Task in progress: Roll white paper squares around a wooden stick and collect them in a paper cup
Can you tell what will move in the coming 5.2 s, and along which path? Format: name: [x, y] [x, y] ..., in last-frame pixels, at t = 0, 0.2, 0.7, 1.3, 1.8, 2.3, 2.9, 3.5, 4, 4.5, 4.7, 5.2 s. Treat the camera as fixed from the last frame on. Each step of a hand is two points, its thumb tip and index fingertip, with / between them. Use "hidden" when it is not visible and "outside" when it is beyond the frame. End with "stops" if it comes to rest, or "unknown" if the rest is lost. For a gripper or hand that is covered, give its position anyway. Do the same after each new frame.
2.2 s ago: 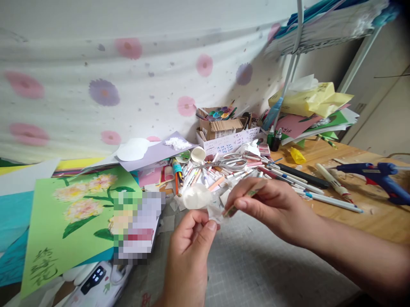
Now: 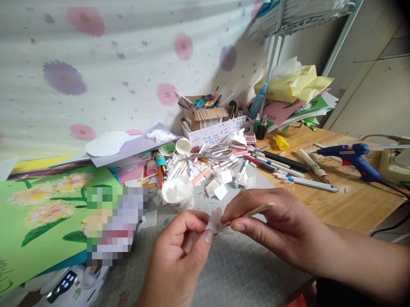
wooden stick with green print: [249, 214] [250, 205] [259, 191] [245, 198] [258, 191] [265, 217] [270, 222] [253, 220] [285, 265] [312, 273] [279, 229] [222, 185]
white paper square: [215, 222] [214, 225] [215, 224] [205, 219] [206, 229] [206, 225] [209, 229] [212, 234] [213, 228] outside [230, 255] [198, 204]
torn white paper scrap: hidden hidden hidden [223, 230] [235, 230] [253, 265] [289, 288] [289, 288] hidden hidden hidden hidden
small white paper scrap: hidden hidden hidden hidden hidden hidden [230, 250] [229, 282] [229, 282] hidden hidden hidden
left hand: [212, 229]/[209, 241] [211, 228]/[207, 240] [207, 225]/[203, 239] [217, 226]/[221, 223] [215, 227]/[217, 236] [215, 229]/[217, 238] [217, 236]/[210, 252] [216, 239]/[211, 252] [220, 234]/[221, 251] outside [247, 268]/[242, 288] [225, 236]/[218, 251]
right hand: [232, 226]/[227, 231] [234, 216]/[231, 222] [242, 197]/[240, 204] [236, 198]/[237, 206] [250, 191]/[250, 199] [257, 234]/[260, 246] [254, 247]/[248, 252] [236, 235]/[228, 233] [290, 303]/outside outside [272, 234]/[268, 250] [215, 179]/[215, 190]

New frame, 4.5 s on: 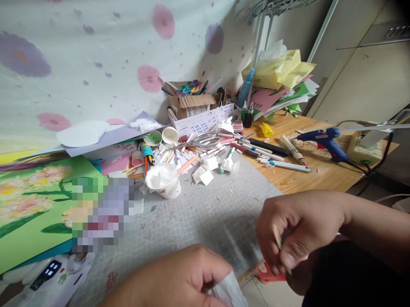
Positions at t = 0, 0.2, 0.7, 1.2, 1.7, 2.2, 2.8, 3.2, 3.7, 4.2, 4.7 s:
wooden stick with green print: [277, 237] [249, 202] [199, 166] [172, 151] [169, 161] [211, 167] [216, 176] [211, 183] [227, 177] [223, 184] [223, 186]
white paper square: [229, 292] [209, 231] [175, 186] [159, 173] [158, 179] [158, 179] hidden hidden hidden hidden hidden
white paper square: hidden [198, 176] [198, 176] [198, 176] [199, 177] [200, 177] [210, 196] [207, 212] [202, 207] [199, 214] [198, 217]
left hand: outside [222, 239]/[218, 256] [205, 215]/[199, 229] [205, 227]/[203, 231] [207, 233]/[207, 234] [211, 235]/[210, 239] [196, 212]/[198, 195] [197, 220]/[207, 214] [199, 204]/[195, 216] [203, 214]/[194, 217] [204, 214]/[194, 217]
right hand: [284, 274]/[281, 270] [242, 206]/[239, 221] [191, 161]/[194, 172] [164, 150]/[168, 157] [162, 171]/[161, 171] [203, 175]/[207, 178] [206, 179]/[209, 185] [202, 183]/[207, 191] [221, 182]/[218, 187] [219, 190]/[216, 195] [216, 192]/[217, 197]

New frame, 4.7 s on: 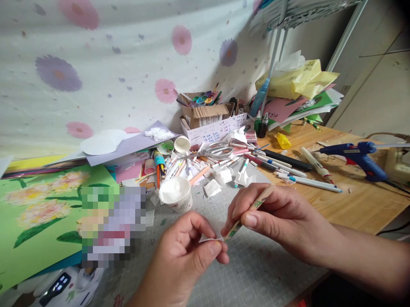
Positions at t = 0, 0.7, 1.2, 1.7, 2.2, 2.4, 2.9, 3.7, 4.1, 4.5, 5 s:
wooden stick with green print: [249, 212] [249, 211] [252, 216] [250, 215] [239, 212] [241, 205] [239, 202] [268, 168] [259, 178] [257, 182] [247, 202]
white paper square: [214, 240] [216, 242] [215, 240] [213, 223] [218, 235] [221, 233] [220, 237] [241, 196] [234, 209] [231, 214] [221, 238]
left hand: [222, 239]/[212, 242] [223, 240]/[214, 245] [221, 239]/[216, 243] [223, 240]/[208, 210] [215, 236]/[204, 217] [215, 234]/[203, 219] [215, 233]/[204, 222] [170, 197]/[162, 195] [160, 194]/[159, 189] [168, 194]/[177, 190] [220, 242]/[218, 218]
right hand: [241, 218]/[242, 225] [243, 217]/[243, 225] [243, 226]/[244, 236] [240, 223]/[236, 230] [230, 215]/[230, 224] [235, 205]/[235, 215] [233, 202]/[235, 211] [260, 163]/[262, 171] [252, 175]/[253, 182] [252, 179]/[253, 188] [241, 200]/[242, 207]

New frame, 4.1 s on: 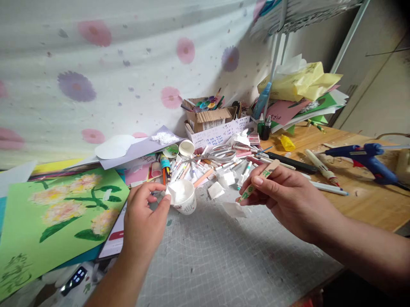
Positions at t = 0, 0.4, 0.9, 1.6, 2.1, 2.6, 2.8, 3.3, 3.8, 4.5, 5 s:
wooden stick with green print: [258, 181] [256, 184] [246, 203] [246, 212] [246, 213] [251, 220] [252, 220] [248, 216] [244, 221] [244, 225] [246, 205]
white paper square: [234, 210] [231, 214] [221, 234] [220, 245] [220, 246] [220, 247] [221, 248] [220, 242] [219, 245] [218, 245] [219, 238]
left hand: [166, 195]/[165, 190] [174, 195]/[182, 192] [222, 241]/[220, 218] [220, 234]/[220, 242] [219, 234]/[220, 244] [222, 237]/[217, 243] [222, 236]/[218, 244] [211, 237]/[212, 246] [211, 236]/[210, 248] [213, 235]/[209, 245] [209, 236]/[204, 248]
right hand: [251, 177]/[253, 184] [251, 182]/[253, 190] [240, 201]/[241, 207] [241, 212]/[239, 218] [241, 213]/[241, 220] [239, 229]/[238, 236] [241, 227]/[239, 237] [236, 220]/[234, 229] [232, 226]/[230, 236] [231, 233]/[228, 237] [239, 208]/[236, 215]

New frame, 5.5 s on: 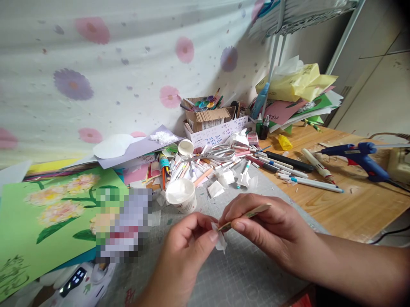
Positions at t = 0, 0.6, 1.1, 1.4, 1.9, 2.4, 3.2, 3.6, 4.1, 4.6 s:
wooden stick with green print: [244, 217] [255, 182] [253, 187] [252, 195] [252, 208] [250, 222] stops
white paper square: [219, 238] [226, 207] [225, 214] [225, 226] [217, 242] [213, 245] [213, 249] stops
left hand: [218, 230]/[216, 234] [167, 198]/[167, 204] [162, 192]/[162, 188] [215, 232]/[208, 209] [219, 232]/[219, 240] [216, 235]/[217, 239] [218, 240]/[216, 245] [217, 243]/[216, 245] stops
right hand: [232, 224]/[229, 230] [250, 183]/[247, 188] [245, 188]/[242, 194] [248, 196]/[246, 202] [240, 214]/[238, 220] [238, 233]/[234, 237] [236, 234]/[234, 239] [238, 236]/[233, 241] stops

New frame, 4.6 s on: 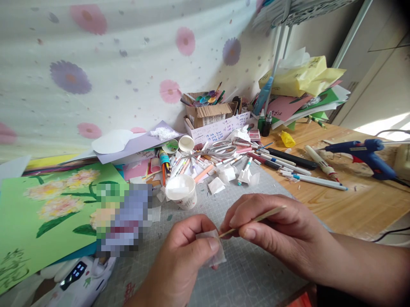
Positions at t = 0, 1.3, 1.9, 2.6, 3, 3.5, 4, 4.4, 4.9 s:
wooden stick with green print: [252, 221] [254, 220] [254, 222] [255, 221] [257, 223] [256, 223] [253, 210] [253, 171] [190, 160]
white paper square: [214, 247] [215, 250] [219, 251] [222, 248] [225, 245] [221, 234] [221, 226] [221, 193] [179, 185]
white paper square: hidden hidden hidden hidden hidden hidden hidden [210, 211] [161, 186]
left hand: [218, 240]/[217, 242] [220, 240]/[219, 241] [222, 241]/[221, 240] [228, 235]/[222, 241] [230, 236]/[223, 242] [216, 225]/[221, 243] [218, 226]/[215, 240] [204, 221]/[201, 236] [159, 191]/[154, 204]
right hand: [239, 235]/[237, 240] [240, 234]/[238, 239] [240, 235]/[238, 242] [239, 232]/[235, 235] [242, 234]/[237, 237] [240, 234]/[234, 241] [239, 219]/[232, 220] [244, 174]/[240, 174] [182, 164]/[183, 170]

